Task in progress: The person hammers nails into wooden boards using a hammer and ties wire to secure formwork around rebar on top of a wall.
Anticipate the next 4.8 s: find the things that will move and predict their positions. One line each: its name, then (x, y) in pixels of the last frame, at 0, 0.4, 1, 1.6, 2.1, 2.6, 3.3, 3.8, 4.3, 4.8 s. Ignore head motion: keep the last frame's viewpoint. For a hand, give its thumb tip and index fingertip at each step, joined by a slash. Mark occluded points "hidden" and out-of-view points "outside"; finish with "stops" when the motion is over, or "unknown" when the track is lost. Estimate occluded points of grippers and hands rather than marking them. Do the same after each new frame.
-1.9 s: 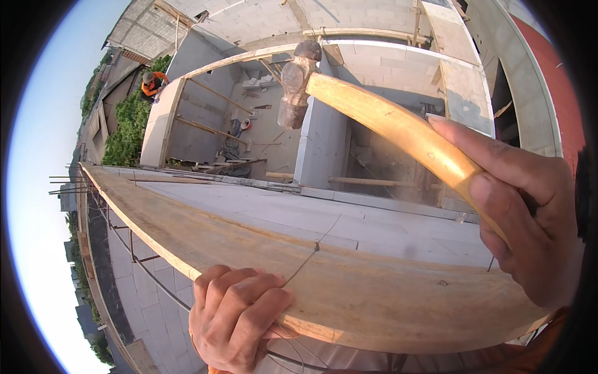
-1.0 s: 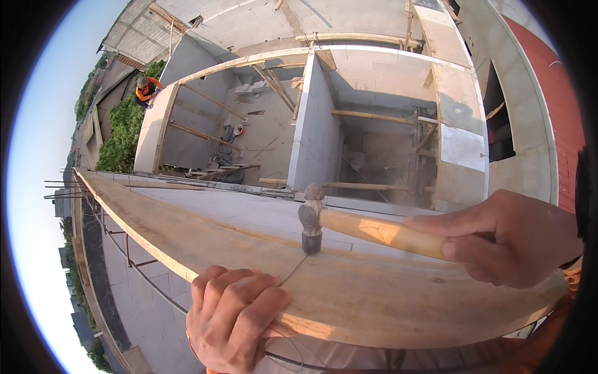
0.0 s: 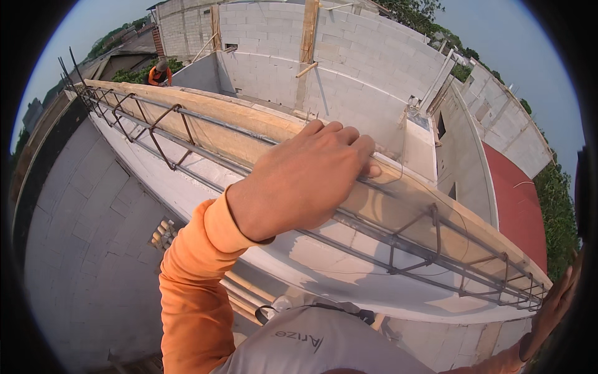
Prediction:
ball-peen hammer with wooden handle: (571, 176) (574, 237) (558, 221) (542, 208) (536, 208) (537, 218) (539, 231) (541, 241) (549, 221) (521, 206)
thin tie wire: (402, 173) (440, 228) (318, 223) (402, 193) (280, 239) (472, 332) (489, 188) (459, 153) (472, 173) (492, 246)
left hand: (344, 169)/(351, 160) (363, 158)/(355, 146) (284, 95)/(304, 81) (352, 132)/(330, 128) (268, 50)/(270, 74) (494, 306)/(487, 286) (488, 210)/(464, 201) (457, 179)/(443, 153) (467, 203)/(455, 182) (491, 240)/(487, 240)
right hand: (568, 273)/(572, 261) (559, 263)/(556, 256) unknown

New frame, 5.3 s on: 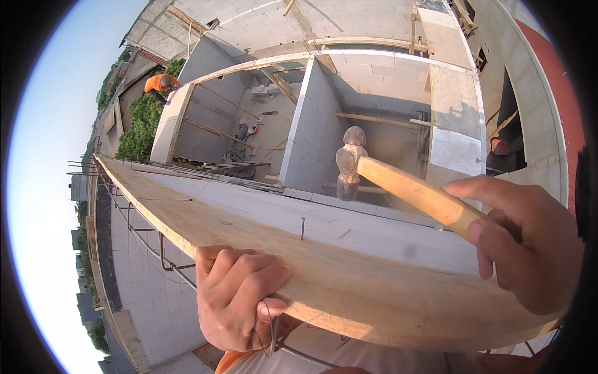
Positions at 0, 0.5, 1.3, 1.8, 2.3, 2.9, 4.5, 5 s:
ball-peen hammer with wooden handle: (411, 190) (365, 194) (362, 208) (358, 197) (382, 140) (356, 214) hidden hidden
left hand: (292, 298)/(283, 272) (300, 315)/(286, 273) (297, 321)/(282, 278) (295, 323)/(282, 280) (300, 322)/(285, 278) (301, 322)/(281, 280) (269, 251)/(263, 219) (211, 230)/(225, 178)
right hand: (487, 229)/(466, 206) (423, 192)/(397, 177) (427, 189)/(398, 175) (419, 198)/(398, 187) (429, 164)/(403, 148) (421, 208)/(390, 193) unknown

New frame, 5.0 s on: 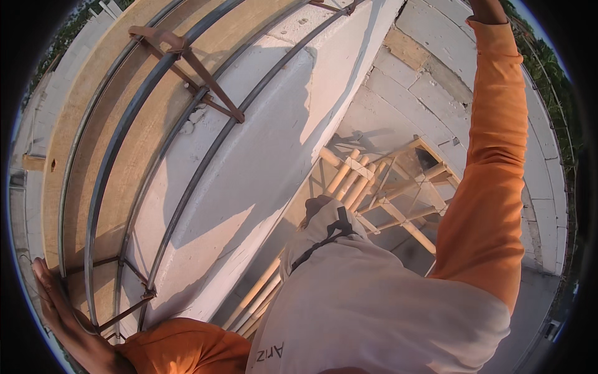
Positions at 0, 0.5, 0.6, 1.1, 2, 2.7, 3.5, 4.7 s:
ball-peen hammer with wooden handle: hidden hidden hidden hidden hidden (378, 38) (402, 37) outside
thin tie wire: hidden hidden hidden (39, 260) hidden (379, 34) (385, 66) outside

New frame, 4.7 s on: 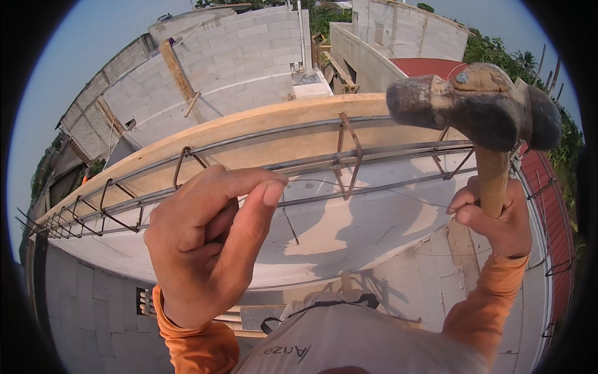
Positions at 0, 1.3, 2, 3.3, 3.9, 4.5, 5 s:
ball-peen hammer with wooden handle: (488, 140) outside (294, 42) (313, 53) (267, 85) (275, 150) (271, 157)
thin tie wire: (374, 187) (362, 95) (318, 106) (258, 64) (221, 96) (231, 139) (229, 137)
left hand: (272, 194)/(274, 182) (301, 108)/(285, 93) (274, 103)/(251, 117) (143, 124)/(161, 129) (94, 133)/(128, 117) (128, 124)/(180, 90) (131, 118)/(177, 89)
right hand: (455, 216)/(454, 207) (386, 12)/(391, 8) (324, 50)/(327, 50) (310, 62)/(340, 76) (269, 99)/(282, 106) (290, 157)/(297, 165) (294, 156)/(299, 168)

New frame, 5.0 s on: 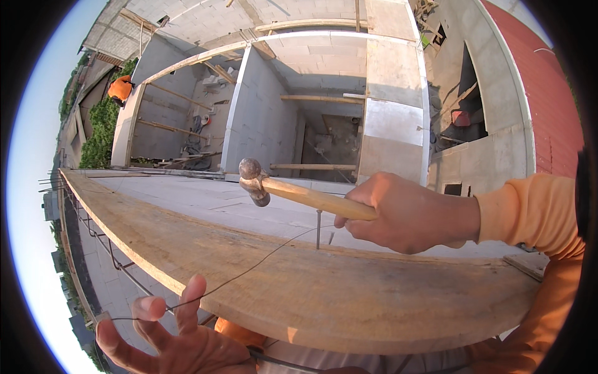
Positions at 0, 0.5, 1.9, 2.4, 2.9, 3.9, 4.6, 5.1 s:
ball-peen hammer with wooden handle: (318, 199) (287, 211) (261, 199) (325, 194) (285, 195) (331, 185) (291, 188) (308, 198)
thin tie wire: (238, 276) (239, 291) (249, 294) (248, 292) (251, 299) (255, 302) (274, 292) (275, 290)
left hand: outside outside outside outside/(126, 373) outside/(129, 367) outside/(128, 358) (194, 358)/(127, 332) (191, 347)/(125, 324)
right hand: (351, 225)/(354, 226) (346, 237)/(365, 230) (306, 206)/(329, 195) (333, 227)/(337, 230) (326, 224)/(352, 219) (343, 232)/(366, 240) (323, 208)/(340, 205) (334, 232)/(358, 226)

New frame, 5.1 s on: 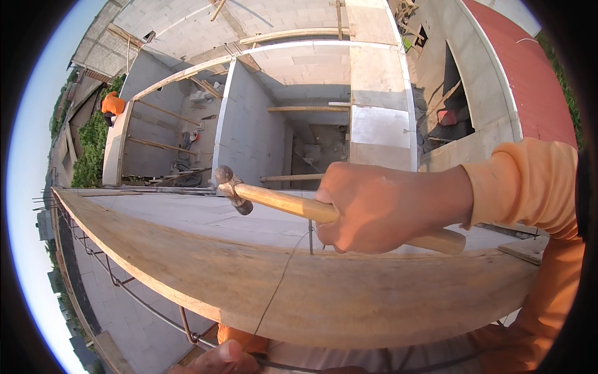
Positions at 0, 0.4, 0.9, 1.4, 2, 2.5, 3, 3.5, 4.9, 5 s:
ball-peen hammer with wooden handle: (299, 206) (259, 209) (323, 196) (253, 212) (325, 209) (309, 173) (376, 180) (389, 107) (440, 54) (394, 133)
thin tie wire: (273, 295) (277, 296) (276, 297) (278, 292) (255, 292) (260, 289) (277, 286) stops
left hand: (195, 355)/(128, 335) (203, 354)/(134, 337) (203, 348)/(130, 330) (205, 343)/(126, 326) (228, 355)/(133, 355) (206, 342)/(133, 320) (245, 350)/(248, 314) (242, 351)/(244, 315) (242, 351)/(245, 323) (246, 349)/(249, 320)
right hand: (327, 236)/(349, 229) (303, 204)/(322, 197) (335, 238)/(354, 238) (308, 202)/(319, 198) (314, 236)/(347, 237) (326, 197)/(357, 201) (435, 191)/(410, 175) (438, 128)/(410, 123) (460, 79)/(434, 79) (442, 155)/(416, 131)

